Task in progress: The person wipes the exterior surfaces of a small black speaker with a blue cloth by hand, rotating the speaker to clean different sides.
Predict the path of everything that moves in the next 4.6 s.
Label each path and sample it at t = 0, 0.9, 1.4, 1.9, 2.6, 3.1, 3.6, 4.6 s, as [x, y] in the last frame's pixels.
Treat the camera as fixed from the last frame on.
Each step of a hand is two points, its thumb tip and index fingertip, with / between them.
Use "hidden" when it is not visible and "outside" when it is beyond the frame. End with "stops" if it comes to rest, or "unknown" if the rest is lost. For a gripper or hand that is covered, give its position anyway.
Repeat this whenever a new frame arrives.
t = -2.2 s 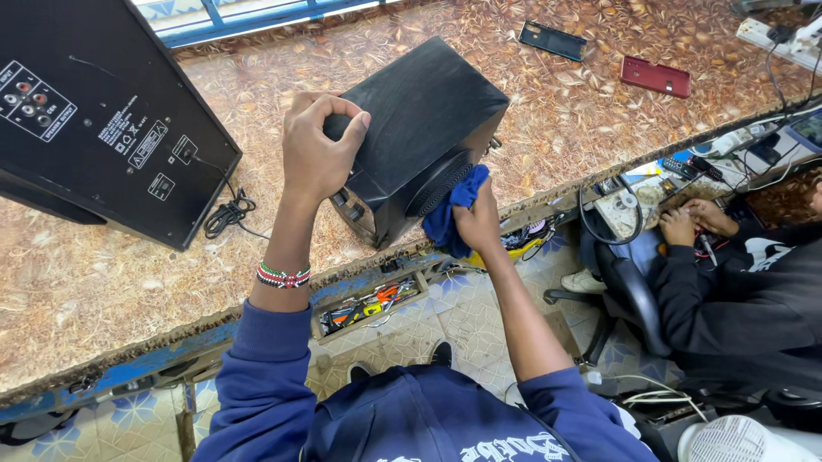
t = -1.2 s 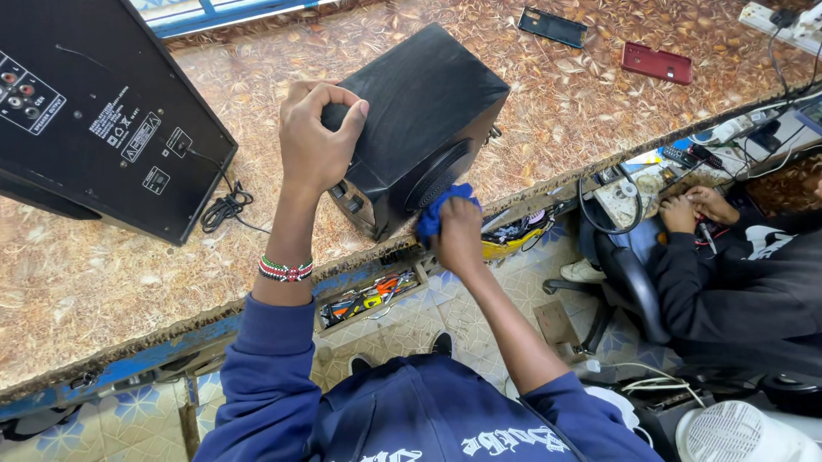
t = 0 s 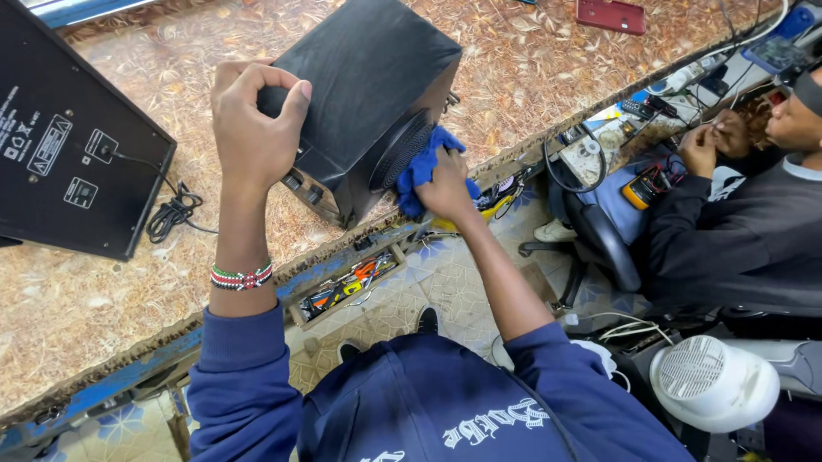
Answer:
small black speaker: [367, 109] [368, 104] [367, 102] [370, 102] [364, 110] [369, 108] [353, 109] [362, 92]
blue cloth: [426, 171] [411, 176] [413, 174] [385, 205] [387, 223] [372, 221] [375, 135] [385, 196]
right hand: [417, 162]/[414, 157] [410, 189]/[411, 176] [401, 191]/[413, 177] [376, 230]/[392, 201] [403, 215]/[396, 209] [368, 246]/[372, 217] [366, 147]/[381, 87] [349, 241]/[355, 209]

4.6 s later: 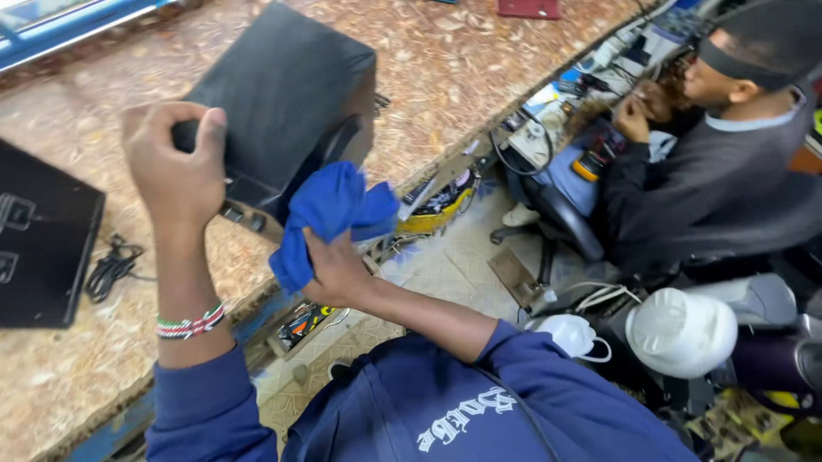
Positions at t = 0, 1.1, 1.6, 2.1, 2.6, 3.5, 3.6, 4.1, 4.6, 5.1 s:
small black speaker: [280, 118] [293, 100] [276, 126] [300, 124] [312, 98] [285, 82] [282, 85] [278, 86] [292, 74] [288, 89]
blue cloth: [327, 216] [270, 147] [281, 141] [292, 134] [304, 127] [289, 128] [289, 132] [293, 132] [340, 71] [320, 92]
left hand: [212, 114]/[204, 115] [209, 114]/[203, 116] [205, 112]/[201, 116] [267, 146]/[218, 112] [249, 138]/[233, 118] [264, 144]/[231, 110] [264, 146]/[230, 111] [256, 148]/[225, 115] [352, 173]/[308, 121] [185, 31]/[151, 13]
right hand: [298, 268]/[298, 235] [268, 198]/[248, 117] unknown

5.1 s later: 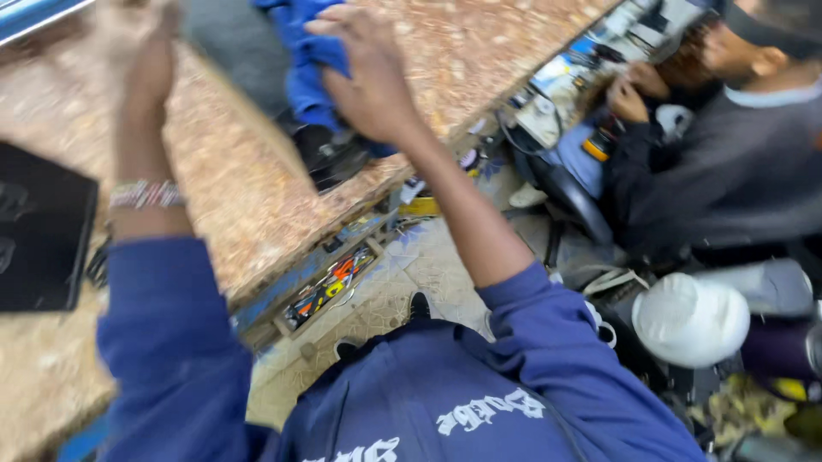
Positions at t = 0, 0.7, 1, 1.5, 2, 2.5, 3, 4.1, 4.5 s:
small black speaker: [276, 64] [246, 87] [237, 90] [227, 112] stops
blue cloth: [312, 67] [302, 81] [279, 63] [240, 36] [330, 97] [319, 276] [342, 246] [341, 264] [368, 203]
left hand: [168, 0]/outside [133, 34]/[138, 63] [70, 113]/[121, 106] [96, 258]/[176, 186] [80, 306]/[184, 213] [250, 313]/[302, 244] [313, 293]/[304, 255] [370, 292]/[352, 286] [299, 315]/[303, 272]
right hand: [323, 70]/[306, 27] [268, 120]/[223, 50] [247, 99]/[230, 24] [181, 74]/[154, 17] [339, 56]/[352, 23] [318, 241]/[299, 227] [372, 194]/[343, 189] [380, 240]/[345, 265] [390, 188]/[374, 165]

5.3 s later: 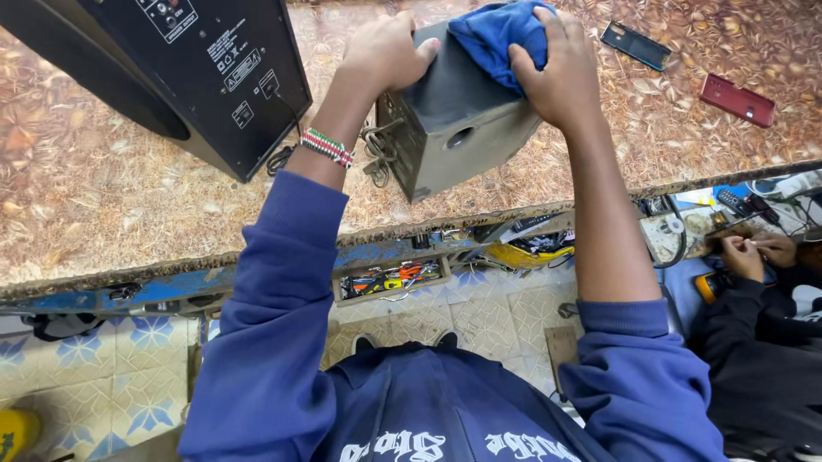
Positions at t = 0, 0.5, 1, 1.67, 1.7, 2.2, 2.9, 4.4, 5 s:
small black speaker: [462, 103] [476, 99] [487, 90] [483, 90] [483, 91] [480, 100] stops
blue cloth: [503, 41] [458, 102] [443, 147] [451, 138] [459, 140] [472, 128] [515, 153] [481, 173] [482, 184]
left hand: [438, 40]/[411, 33] [458, 29]/[421, 43] [459, 28]/[425, 40] [459, 29]/[423, 28] [460, 30]/[424, 31] [469, 36]/[427, 36] [478, 46]/[427, 30] [472, 45]/[416, 63] [464, 36]/[421, 62]
right hand: [516, 47]/[539, 8] [437, 136]/[462, 103] [427, 191]/[452, 170] [461, 148]/[479, 137] [473, 141]/[490, 132] [462, 136]/[478, 133] [545, 125]/[543, 128] [492, 157]/[494, 155] [505, 160]/[506, 165]

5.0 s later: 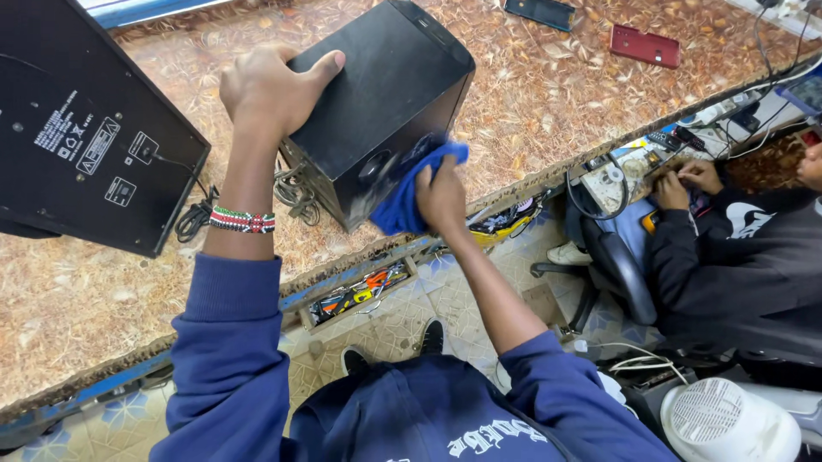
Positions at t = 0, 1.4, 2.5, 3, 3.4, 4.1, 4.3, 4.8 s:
blue cloth: [411, 193] [386, 194] [357, 229] [369, 220] [370, 238] [376, 207] [374, 213] [379, 218]
left hand: [340, 52]/[304, 87] [336, 54]/[301, 81] [333, 48]/[300, 62] [331, 47]/[304, 69] [328, 48]/[301, 60] [327, 47]/[302, 67] [326, 49]/[297, 59] [326, 50]/[302, 68]
right hand: [428, 164]/[431, 167] [383, 226]/[371, 164] [363, 211]/[366, 190] [374, 227]/[376, 160] [370, 199]/[365, 187] [373, 226]/[371, 159] [364, 210]/[369, 172] [385, 210]/[387, 179]

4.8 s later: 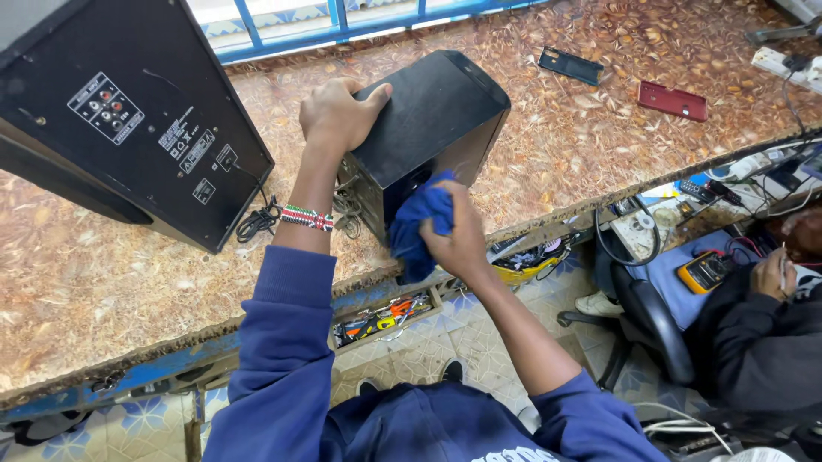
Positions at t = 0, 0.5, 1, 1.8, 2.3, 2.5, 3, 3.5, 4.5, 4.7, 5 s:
small black speaker: [426, 139] [429, 136] [426, 141] [424, 137] [421, 140] [421, 138] [422, 144] [405, 142] [404, 146] [406, 144] [412, 140]
blue cloth: [419, 225] [420, 222] [411, 223] [418, 239] [453, 207] [459, 208] [446, 236] [492, 220] [492, 224] [471, 236] [433, 254]
left hand: [388, 82]/[365, 98] [388, 83]/[363, 94] [387, 85]/[364, 98] [386, 84]/[362, 98] [384, 84]/[361, 109] [383, 83]/[361, 106] [387, 85]/[368, 100] [370, 87]/[351, 100] [368, 87]/[350, 101] [369, 86]/[351, 102] [375, 84]/[357, 100]
right hand: [424, 217]/[429, 191] [376, 238]/[370, 210] [418, 237]/[408, 209] [399, 253]/[392, 239] [451, 211]/[449, 196] [449, 220]/[451, 195] [414, 267]/[397, 250] [438, 240]/[449, 215] [453, 241]/[446, 218] [424, 264]/[416, 242] [393, 282]/[374, 256]

